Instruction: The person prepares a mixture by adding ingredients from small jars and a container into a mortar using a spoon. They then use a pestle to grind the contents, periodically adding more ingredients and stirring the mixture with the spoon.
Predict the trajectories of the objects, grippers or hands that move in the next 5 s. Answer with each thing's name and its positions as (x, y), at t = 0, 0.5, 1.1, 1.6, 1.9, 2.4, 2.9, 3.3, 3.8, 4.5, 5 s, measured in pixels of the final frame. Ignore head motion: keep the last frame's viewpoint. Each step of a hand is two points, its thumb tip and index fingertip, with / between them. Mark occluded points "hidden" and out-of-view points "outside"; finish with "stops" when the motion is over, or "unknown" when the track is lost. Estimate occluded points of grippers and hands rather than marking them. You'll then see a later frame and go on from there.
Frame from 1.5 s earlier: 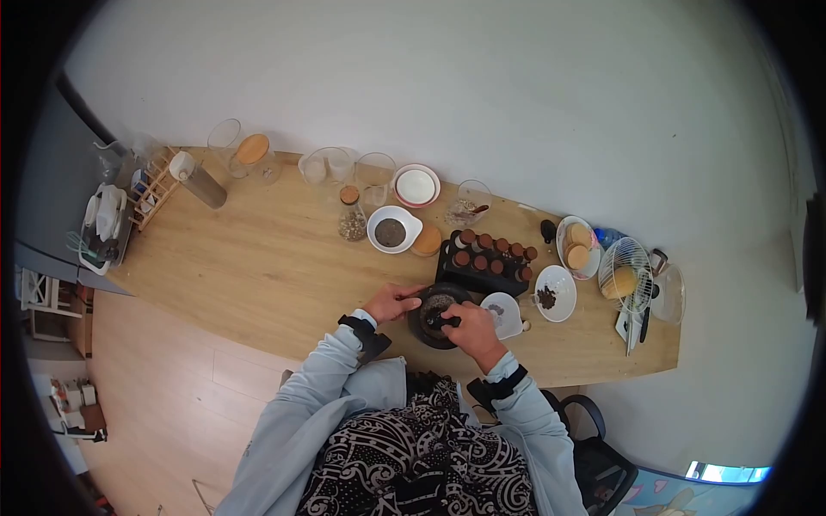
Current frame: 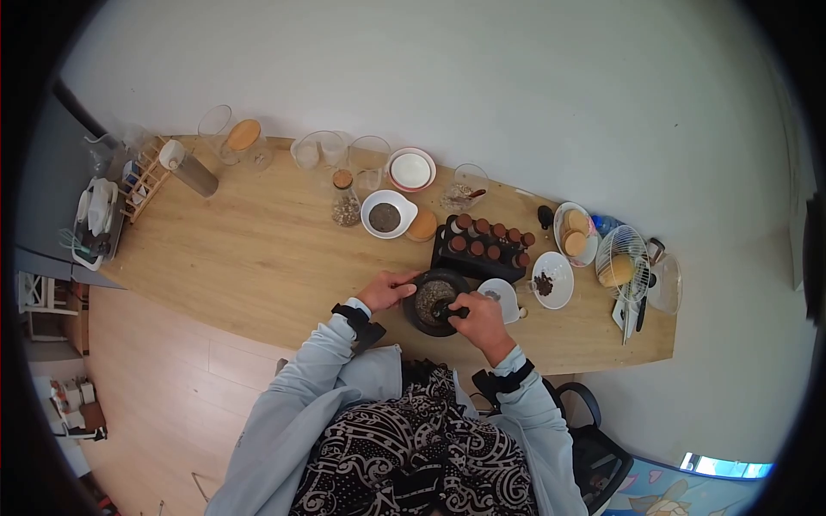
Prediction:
black pestle: (453, 312) (456, 303) (448, 307) (447, 301) (455, 305) (443, 308) (446, 308) (448, 310) (447, 300) (447, 308) (443, 297)
right hand: (453, 320)/(455, 309) (455, 312)/(458, 301) (446, 314)/(450, 304) (445, 306)/(450, 296) (454, 311)/(459, 300) (442, 314)/(445, 303) (443, 314)/(447, 303) (448, 317)/(450, 306) (446, 306)/(449, 295) (447, 315)/(447, 304) (444, 303)/(447, 294)

